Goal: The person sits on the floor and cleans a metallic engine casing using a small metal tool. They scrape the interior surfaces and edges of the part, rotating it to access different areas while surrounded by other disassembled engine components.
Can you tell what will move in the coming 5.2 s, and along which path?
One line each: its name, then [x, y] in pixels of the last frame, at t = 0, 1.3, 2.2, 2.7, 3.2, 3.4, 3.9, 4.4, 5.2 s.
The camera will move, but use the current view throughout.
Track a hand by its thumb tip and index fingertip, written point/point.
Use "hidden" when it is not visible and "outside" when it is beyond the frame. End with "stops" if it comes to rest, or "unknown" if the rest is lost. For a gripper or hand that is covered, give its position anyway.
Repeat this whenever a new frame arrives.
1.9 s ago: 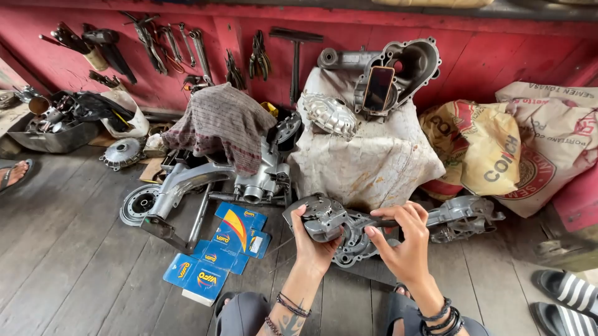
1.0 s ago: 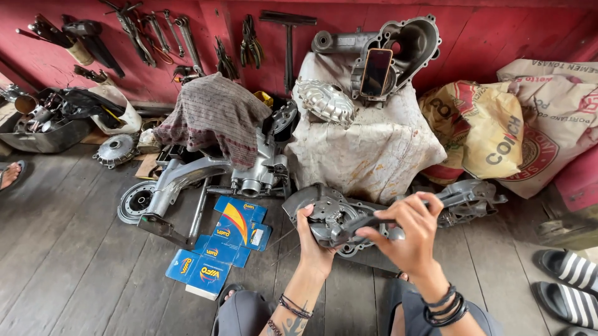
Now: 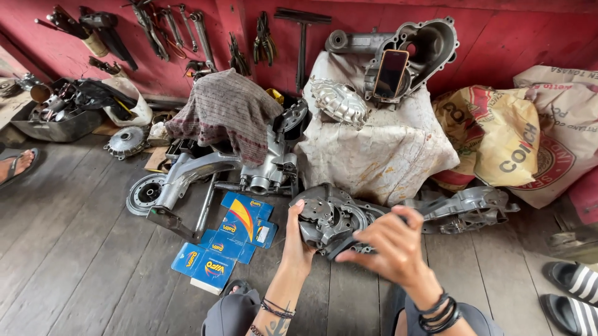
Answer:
small rounded metal engine casing: [322, 224] [310, 230] [320, 225] [306, 220] [310, 223] [309, 226] [310, 222] stops
long dark scraping tool: [374, 231] [366, 227] [367, 227] [352, 232] [353, 246] [357, 235] [351, 245] [362, 222] [411, 201]
left hand: [301, 203]/[317, 207] [282, 209]/[305, 214] [295, 206]/[321, 208] [281, 209]/[304, 208] [283, 213]/[307, 209] [281, 213]/[302, 208] [280, 210]/[306, 212] [285, 205]/[307, 205] [288, 198]/[316, 211]
right hand: [335, 257]/[357, 240] [323, 253]/[343, 236] [338, 255]/[352, 233] [342, 237]/[343, 226] [326, 246]/[334, 249] [338, 232]/[343, 230] [328, 242]/[336, 244] [343, 232]/[349, 226] [388, 198]/[393, 194]

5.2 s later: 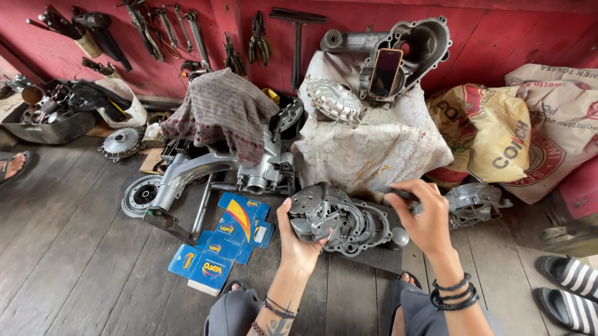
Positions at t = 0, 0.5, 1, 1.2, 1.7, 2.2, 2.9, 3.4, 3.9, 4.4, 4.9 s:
small rounded metal engine casing: [312, 218] [328, 223] [338, 209] [335, 208] [323, 222] [325, 224] [325, 223] [332, 227] [336, 229] stops
long dark scraping tool: [407, 196] [360, 226] [381, 222] [383, 221] [378, 236] [374, 224] [375, 219] [381, 220] [385, 221] [387, 220] [392, 216]
left hand: [286, 195]/[314, 208] [301, 204]/[332, 202] [314, 203]/[335, 196] [306, 206]/[338, 196] [300, 199]/[322, 203] [308, 203]/[329, 205] [312, 207]/[321, 204] [319, 208]/[325, 206] [329, 213]/[332, 212] [330, 214]/[339, 218] [323, 212]/[337, 214]
right hand: [385, 194]/[390, 189] [331, 248]/[341, 206] [356, 216]/[349, 200] [361, 214]/[348, 201] [362, 241]/[354, 215] [340, 254]/[351, 233] [343, 251]/[358, 229] [346, 247]/[358, 224] [348, 254]/[362, 231] [353, 250]/[368, 229] [358, 241]/[373, 221]

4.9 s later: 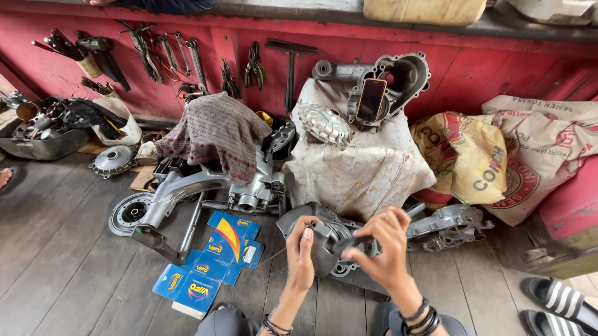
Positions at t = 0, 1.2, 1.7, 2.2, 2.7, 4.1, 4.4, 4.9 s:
long dark scraping tool: [374, 233] [370, 235] [368, 243] [374, 242] [373, 243] [361, 251] [373, 243] [371, 244]
left hand: [308, 228]/[322, 231] [307, 223]/[313, 232] [308, 222]/[310, 233] [311, 224]/[312, 236] [310, 223]/[313, 235] [306, 224]/[312, 226] [313, 227]/[312, 238] [312, 226]/[317, 232]
right hand: [341, 257]/[357, 238] [334, 264]/[346, 241] [323, 275]/[339, 251] [328, 273]/[344, 249] [326, 272]/[343, 249] [319, 278]/[336, 257] [331, 265]/[347, 249] [331, 259]/[347, 247]

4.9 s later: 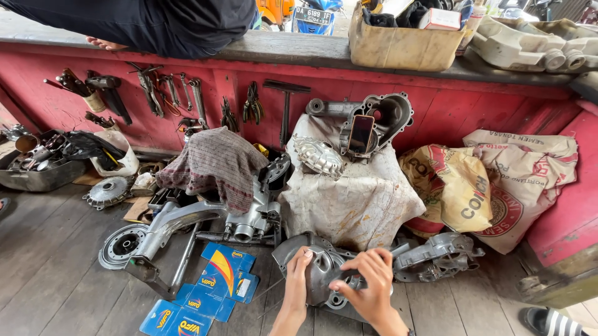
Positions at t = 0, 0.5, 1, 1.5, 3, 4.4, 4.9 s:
long dark scraping tool: [366, 269] [368, 270] [366, 269] [370, 268] [356, 317] [370, 290] [374, 289]
left hand: [309, 254]/[314, 260] [310, 253]/[316, 254] [306, 252]/[308, 248] [316, 256]/[312, 266] [317, 257]/[316, 259] [338, 273]/[327, 265] [327, 263]/[330, 264]
right hand: [328, 285]/[344, 272] [327, 285]/[342, 273] [325, 284]/[340, 274] [334, 277]/[348, 271] [345, 280]/[344, 292] [358, 294]/[362, 297] [356, 291]/[364, 289]

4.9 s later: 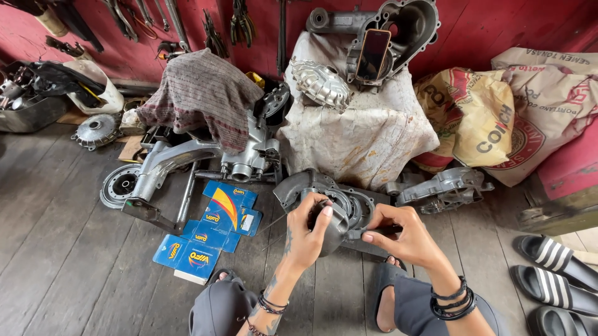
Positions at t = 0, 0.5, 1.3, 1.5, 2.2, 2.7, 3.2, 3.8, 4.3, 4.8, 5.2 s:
small rounded metal engine casing: [328, 227] [323, 221] [333, 232] [327, 224] [327, 217] [320, 206] [316, 212] [327, 217] [322, 214] stops
long dark scraping tool: [378, 231] [384, 208] [382, 213] [372, 224] [383, 210] [386, 208] [378, 211] [389, 210] [375, 221] [388, 205] [393, 208]
left hand: [328, 206]/[332, 206] [314, 191]/[333, 206] [330, 203]/[337, 213] [320, 200]/[326, 199] [311, 193]/[336, 197] [299, 190]/[324, 183] [299, 193]/[314, 181] [312, 196]/[326, 187] [310, 196]/[319, 183] [307, 198]/[313, 185] [313, 201]/[317, 188]
right hand: [359, 233]/[368, 231] [361, 212]/[364, 209] [349, 236]/[361, 219] [333, 251]/[348, 233] [355, 222]/[362, 214] [352, 220]/[362, 210] [353, 228]/[360, 217] [356, 220]/[366, 221] [327, 240]/[347, 228] [337, 220]/[358, 215] [341, 224]/[359, 216]

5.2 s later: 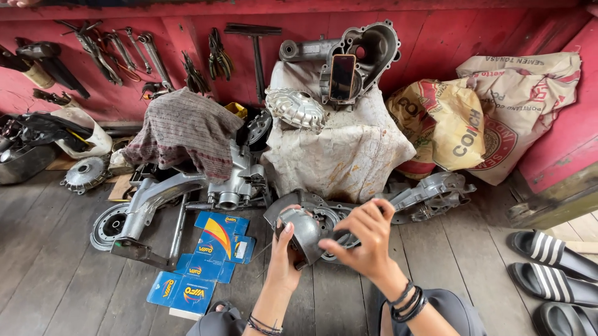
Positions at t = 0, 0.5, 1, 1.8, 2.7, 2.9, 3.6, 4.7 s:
small rounded metal engine casing: [303, 236] [303, 238] [305, 240] [306, 240] [309, 241] [310, 241] [312, 243] [315, 248]
long dark scraping tool: [366, 222] [359, 230] [355, 235] [369, 221] [364, 229] [366, 222] [362, 226] [377, 212]
left hand: [293, 224]/[297, 211] [297, 226]/[298, 212] [290, 222]/[304, 213] [277, 218]/[305, 213] [280, 220]/[308, 217] [283, 220]/[309, 216] [287, 224]/[313, 218] [292, 232]/[320, 221]
right hand: [318, 243]/[336, 233] [310, 256]/[330, 241] [311, 258]/[329, 243] [324, 238]/[342, 231] [317, 248]/[334, 238] [322, 238]/[340, 231] [323, 243]/[338, 235] [341, 216]/[356, 216]

